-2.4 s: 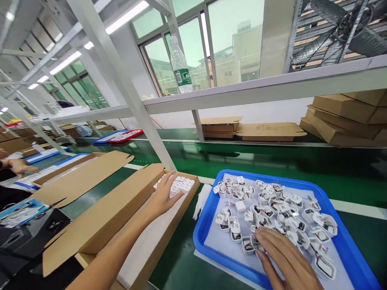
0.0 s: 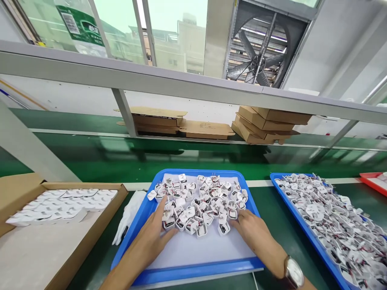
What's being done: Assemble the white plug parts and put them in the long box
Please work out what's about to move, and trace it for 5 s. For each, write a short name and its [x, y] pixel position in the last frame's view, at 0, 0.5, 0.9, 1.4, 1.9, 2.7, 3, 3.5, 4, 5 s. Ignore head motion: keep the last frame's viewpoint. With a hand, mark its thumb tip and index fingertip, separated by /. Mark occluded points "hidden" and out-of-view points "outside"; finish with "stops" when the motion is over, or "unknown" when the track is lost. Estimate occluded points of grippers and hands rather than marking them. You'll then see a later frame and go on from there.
white plug: hidden [192, 226] [174, 219] [192, 228] [193, 229] [192, 231] [195, 231] [195, 234] [196, 235] [192, 234]
left hand: [174, 223]/[167, 196] [168, 225]/[163, 198] [174, 227]/[166, 197] [195, 240]/[198, 215] [186, 236]/[194, 218] [187, 232]/[194, 220] [188, 238]/[195, 222] [189, 238]/[197, 224] [190, 241]/[199, 224] [193, 237]/[196, 222]
right hand: [236, 225]/[237, 233] [210, 249]/[202, 240] [209, 232]/[200, 219] [202, 236]/[196, 222] [198, 239]/[191, 232] [199, 238]/[192, 223] [200, 235]/[193, 220] [200, 237]/[192, 224] [202, 236]/[194, 223] [198, 232]/[196, 215]

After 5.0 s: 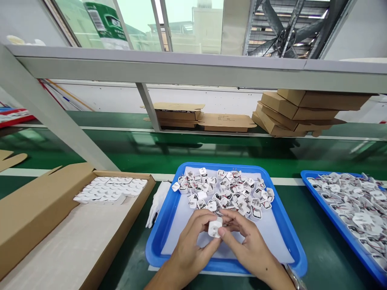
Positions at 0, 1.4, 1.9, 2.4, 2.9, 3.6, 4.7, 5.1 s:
white plug: [215, 228] [106, 196] hidden hidden hidden hidden hidden hidden
white plug: hidden hidden [213, 229] [210, 231] [221, 226] stops
left hand: [216, 233]/[220, 219] [123, 199]/[120, 187] [202, 227]/[200, 197] [209, 237]/[215, 210] [219, 228]/[227, 217] [213, 225]/[219, 213] [216, 236]/[221, 225] [215, 231]/[221, 220]

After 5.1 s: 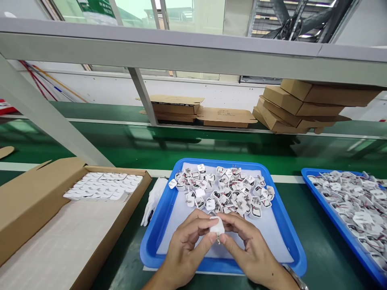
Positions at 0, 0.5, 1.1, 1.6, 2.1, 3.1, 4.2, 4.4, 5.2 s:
white plug: [217, 227] [216, 226] [122, 211] [121, 199] hidden hidden hidden hidden hidden
white plug: hidden hidden hidden hidden [213, 225] [222, 227] [215, 227] [215, 225] [219, 235]
left hand: [214, 233]/[220, 222] [217, 232]/[220, 216] [127, 219]/[126, 202] [124, 202]/[127, 197] [127, 213]/[129, 190] [214, 231]/[226, 206] [214, 231]/[222, 228] [213, 230]/[219, 224] [217, 241]/[221, 224]
right hand: [220, 234]/[215, 215] [222, 229]/[220, 207] [232, 251]/[228, 232] unknown

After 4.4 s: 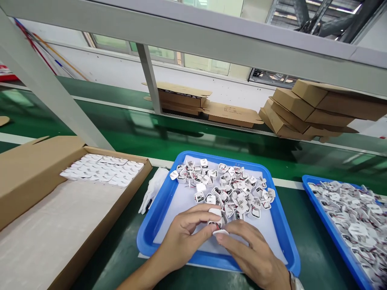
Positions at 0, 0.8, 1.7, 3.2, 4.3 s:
white plug: [216, 222] [222, 234] [221, 231] [226, 228] [224, 232]
left hand: [215, 227]/[222, 221] [219, 238]/[224, 221] [214, 239]/[222, 233] [217, 234]/[224, 220] [218, 233]/[227, 223]
right hand: [231, 243]/[219, 236] [231, 243]/[225, 236] [227, 242]/[220, 217] [227, 229]/[223, 212] [226, 229]/[220, 220]

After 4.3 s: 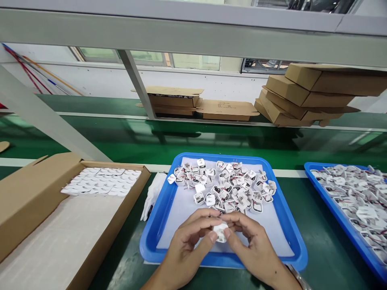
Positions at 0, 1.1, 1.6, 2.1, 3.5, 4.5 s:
white plug: [221, 232] [28, 204] [49, 202] hidden [62, 199] [62, 199]
white plug: hidden [213, 215] [213, 215] [213, 215] [219, 219] [216, 225]
left hand: [215, 233]/[224, 222] [38, 203]/[36, 196] [64, 199]/[59, 189] [89, 203]/[90, 187] [222, 233]/[221, 207] [212, 228]/[220, 218]

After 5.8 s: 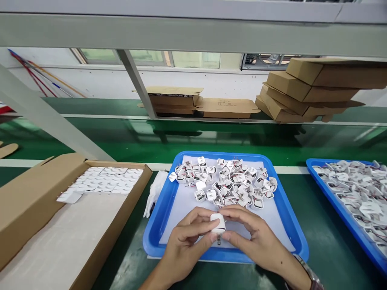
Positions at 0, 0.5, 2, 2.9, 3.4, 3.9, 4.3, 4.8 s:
white plug: [218, 224] [220, 227] [215, 228] [45, 200] [69, 198] [58, 208] stops
white plug: hidden hidden [201, 196] [201, 196] [201, 196] [201, 196] [200, 195] [223, 220]
left hand: [215, 235]/[221, 221] [219, 239]/[226, 226] [217, 235]/[220, 218] [65, 202]/[60, 195] [80, 196]/[73, 189] [122, 219]/[120, 198] [200, 204]/[204, 186] [227, 236]/[228, 211]

